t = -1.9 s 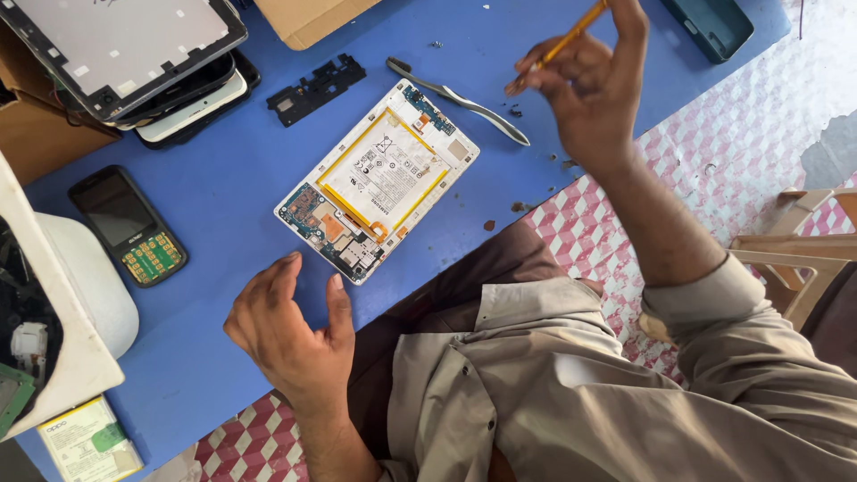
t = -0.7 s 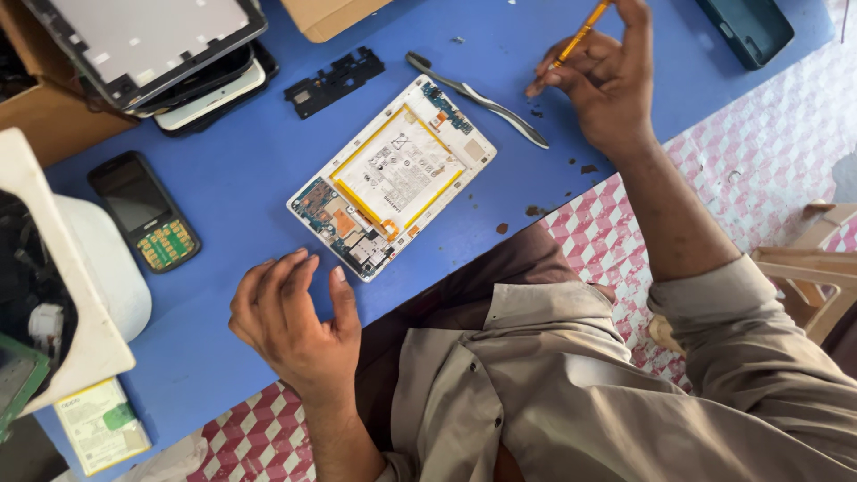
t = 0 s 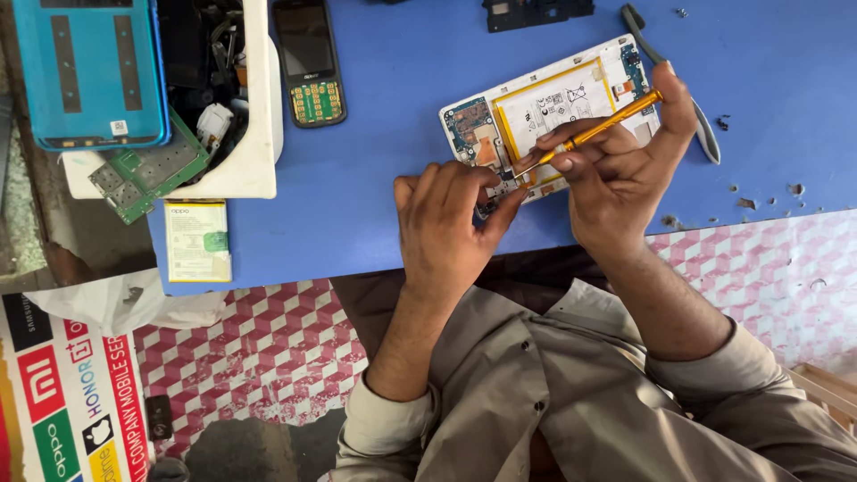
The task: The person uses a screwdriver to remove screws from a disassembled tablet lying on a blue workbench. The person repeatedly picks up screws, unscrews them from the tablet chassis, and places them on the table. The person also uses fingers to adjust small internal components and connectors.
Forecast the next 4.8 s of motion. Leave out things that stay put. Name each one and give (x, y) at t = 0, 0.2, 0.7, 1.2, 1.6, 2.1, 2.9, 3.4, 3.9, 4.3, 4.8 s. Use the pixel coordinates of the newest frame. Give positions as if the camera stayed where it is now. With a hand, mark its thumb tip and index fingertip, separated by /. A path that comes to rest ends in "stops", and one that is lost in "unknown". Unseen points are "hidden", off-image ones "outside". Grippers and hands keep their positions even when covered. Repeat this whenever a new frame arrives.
orange precision screwdriver: (589, 134) (589, 140) (582, 140) (582, 139) (583, 139) (578, 141) (576, 144) (573, 143) (572, 162) (557, 174) (549, 176)
left hand: (525, 195)/(494, 185) (522, 192)/(492, 185) (514, 187)/(497, 173) (511, 185)/(497, 180) (512, 185)/(500, 181) (507, 184)/(496, 182) (505, 184)/(494, 183) (520, 191)/(486, 148) (442, 164)/(442, 156) stops
right hand: (557, 144)/(661, 75) (560, 152)/(661, 87) (556, 151)/(654, 90) (557, 153)/(655, 90) (558, 151)/(654, 87) (551, 154)/(646, 82) (545, 161)/(637, 91) (542, 160)/(636, 94) (542, 178)/(616, 117) (532, 189)/(587, 147) (526, 188)/(566, 144)

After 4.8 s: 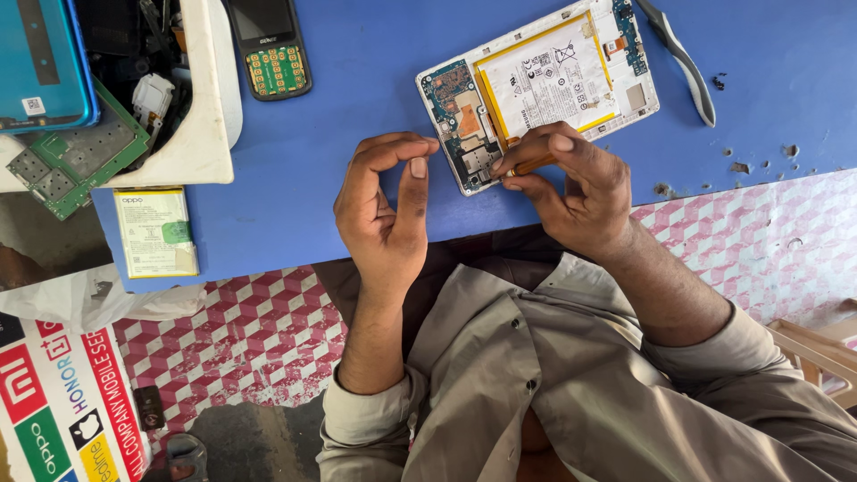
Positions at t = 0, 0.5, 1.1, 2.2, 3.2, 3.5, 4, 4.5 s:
orange precision screwdriver: (530, 163) (522, 163) hidden (506, 169) (510, 171) (504, 171) hidden hidden
left hand: (421, 157)/(420, 151) (423, 155)/(425, 149) (439, 198)/(459, 162) (447, 190)/(459, 180) (443, 199)/(457, 180) (439, 201)/(455, 164) (443, 201)/(451, 174) (431, 197)/(436, 127)
right hand: (506, 176)/(549, 129) (499, 171)/(534, 130) (487, 187)/(493, 175) (485, 197)/(509, 152) (483, 182)/(518, 138) (495, 183)/(508, 143) (510, 187)/(490, 186) (516, 171)/(501, 168)

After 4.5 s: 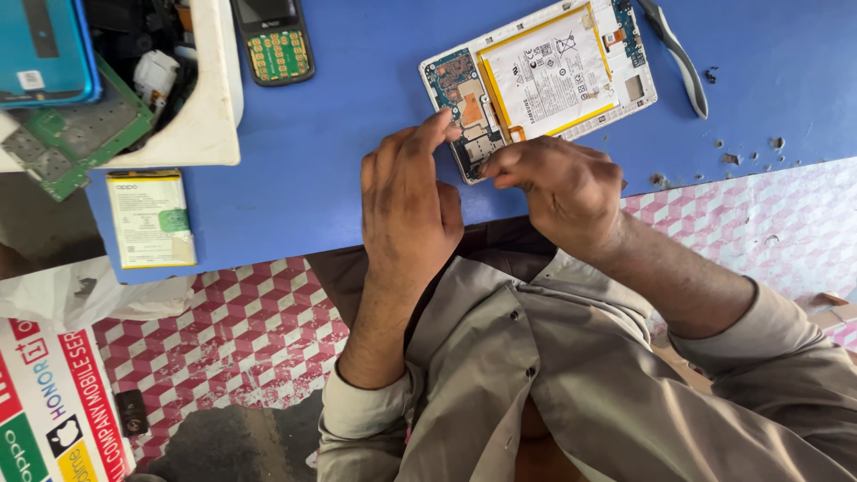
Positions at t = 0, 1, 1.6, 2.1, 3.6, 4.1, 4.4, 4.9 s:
orange precision screwdriver: hidden hidden hidden (764, 74) (822, 23) (809, 25) (816, 23) (818, 27)
left hand: (433, 183)/(440, 110) (409, 164)/(420, 126) (420, 137)/(428, 109) (420, 132)/(425, 119) (424, 113)/(420, 116) (432, 110)/(427, 113) (432, 112)/(429, 112) (446, 112)/(446, 109)
right hand: (519, 155)/(505, 151) (546, 170)/(551, 153) (482, 163)/(523, 107) (717, 77)/(816, 52) (778, 33)/outside (769, 33)/outside (780, 26)/outside (799, 26)/outside

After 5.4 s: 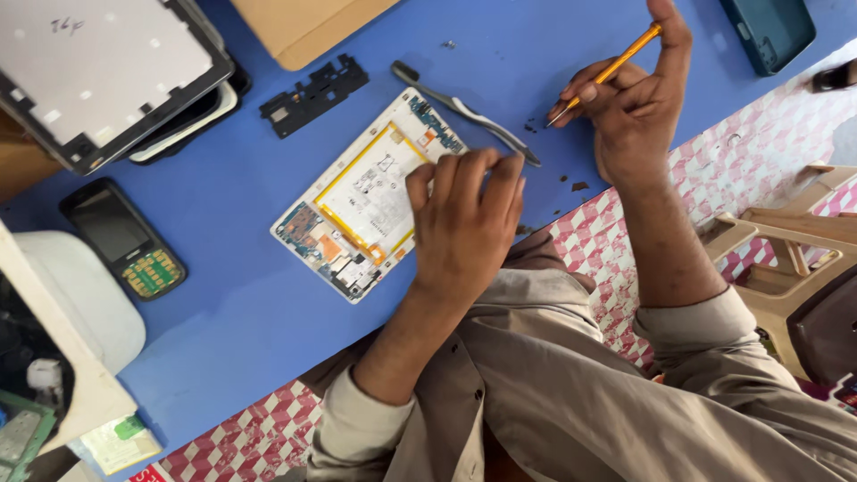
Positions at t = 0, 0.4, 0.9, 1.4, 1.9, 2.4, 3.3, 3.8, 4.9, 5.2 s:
orange precision screwdriver: (605, 74) (609, 70) (610, 70) (616, 71) (601, 109) (455, 174) (448, 193) (446, 201) (431, 231) (427, 234)
left hand: (519, 182)/(515, 159) (555, 137)/(539, 119) (554, 126)/(540, 123) (555, 130)/(541, 111) (539, 178)/(529, 160) (421, 254)/(398, 248) (391, 250)/(371, 255) (390, 249)/(373, 252) (391, 245)/(372, 248) (390, 245)/(371, 245)
right hand: (580, 81)/(656, 3) (591, 80)/(655, 4) (588, 80)/(659, 5) (600, 76)/outside (590, 128)/(651, 30) (445, 192)/(466, 101) (429, 207)/(477, 135) (428, 213)/(473, 144) (411, 238)/(447, 206) (407, 237)/(445, 214)

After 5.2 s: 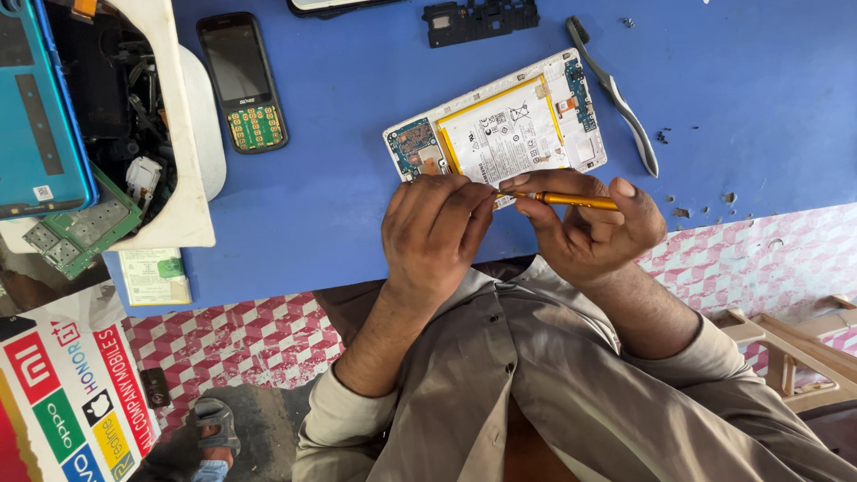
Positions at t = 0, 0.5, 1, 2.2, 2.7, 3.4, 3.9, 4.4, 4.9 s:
orange precision screwdriver: (560, 198) (561, 184) (541, 188) (498, 198) (493, 204) (488, 203) (485, 202) hidden hidden
left hand: (491, 199)/(480, 191) (493, 209)/(467, 177) (393, 182)/(389, 166) (377, 180)/(385, 168) (386, 179)/(386, 167) stops
right hand: (519, 196)/(614, 183) (528, 189)/(621, 149) (511, 198)/(595, 147) (475, 205)/(525, 164) (471, 214)/(512, 178) (468, 213)/(450, 220) (447, 224)/(447, 208) (448, 230)/(463, 204) (454, 224)/(467, 202)

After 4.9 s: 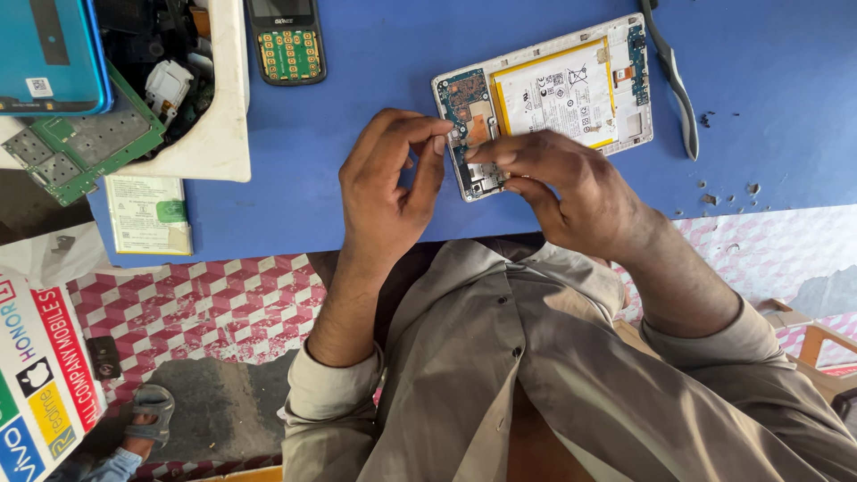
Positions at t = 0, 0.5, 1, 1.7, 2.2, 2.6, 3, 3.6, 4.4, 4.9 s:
orange precision screwdriver: hidden hidden hidden hidden hidden hidden hidden hidden (838, 118) (855, 107)
left hand: (439, 134)/(443, 121) (445, 133)/(448, 120) (447, 137)/(449, 124) (443, 137)/(443, 123) (443, 137)/(446, 121) (438, 138)/(443, 123) (445, 133)/(452, 124) (447, 127)/(452, 117) (463, 128)/(453, 77) (474, 135)/(446, 73)
right hand: (501, 186)/(528, 158) (496, 183)/(506, 159) (503, 181)/(526, 153) (500, 199)/(494, 184) (482, 188)/(498, 159) (500, 168)/(486, 149) (504, 194)/(518, 166) (517, 181)/(528, 166) (776, 112)/outside (834, 97)/outside

